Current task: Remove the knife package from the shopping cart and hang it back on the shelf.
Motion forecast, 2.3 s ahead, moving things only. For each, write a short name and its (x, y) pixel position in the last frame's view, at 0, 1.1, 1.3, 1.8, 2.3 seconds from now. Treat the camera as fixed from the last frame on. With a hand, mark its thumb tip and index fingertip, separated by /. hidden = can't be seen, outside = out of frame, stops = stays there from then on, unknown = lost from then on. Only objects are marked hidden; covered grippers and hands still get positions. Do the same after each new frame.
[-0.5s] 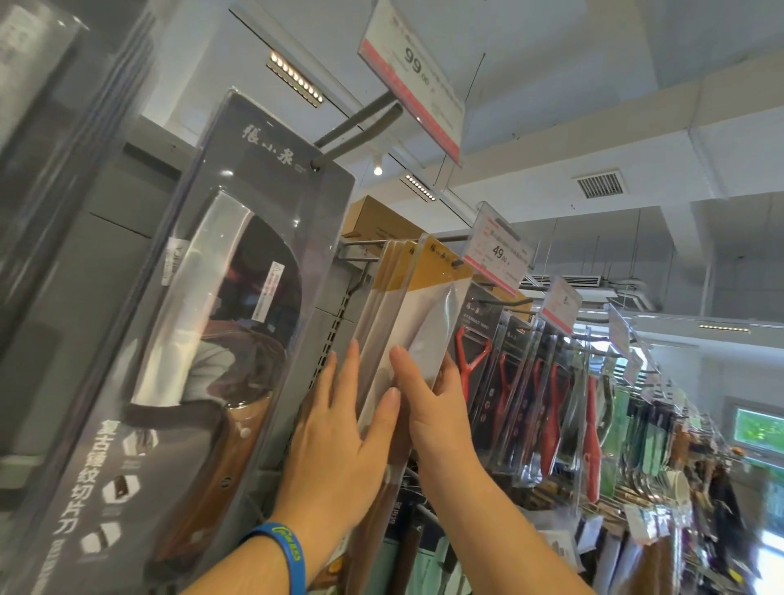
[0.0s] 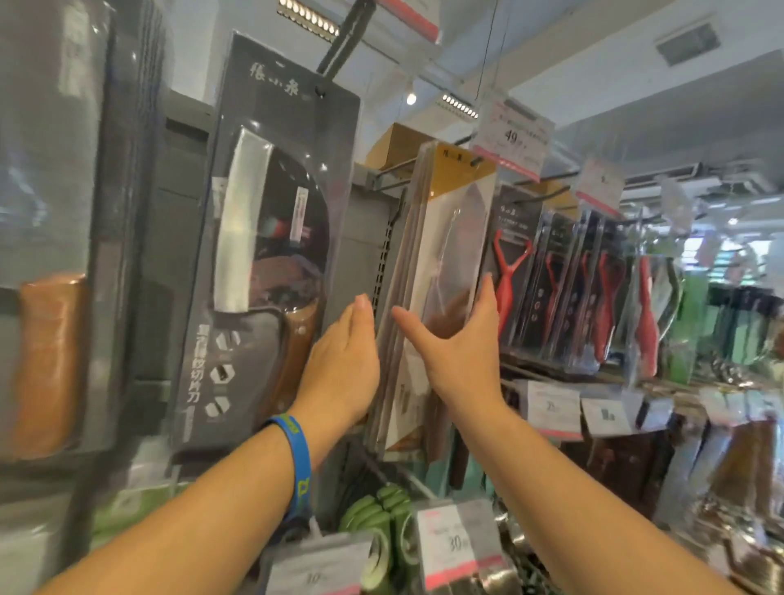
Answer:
yellow and white knife package: (441, 301) (505, 305) (505, 305) hidden hidden
left hand: (366, 303)/(369, 294) (20, 519)/(77, 574) unknown
right hand: (393, 313)/(481, 270) (303, 467)/(288, 512) outside outside unknown

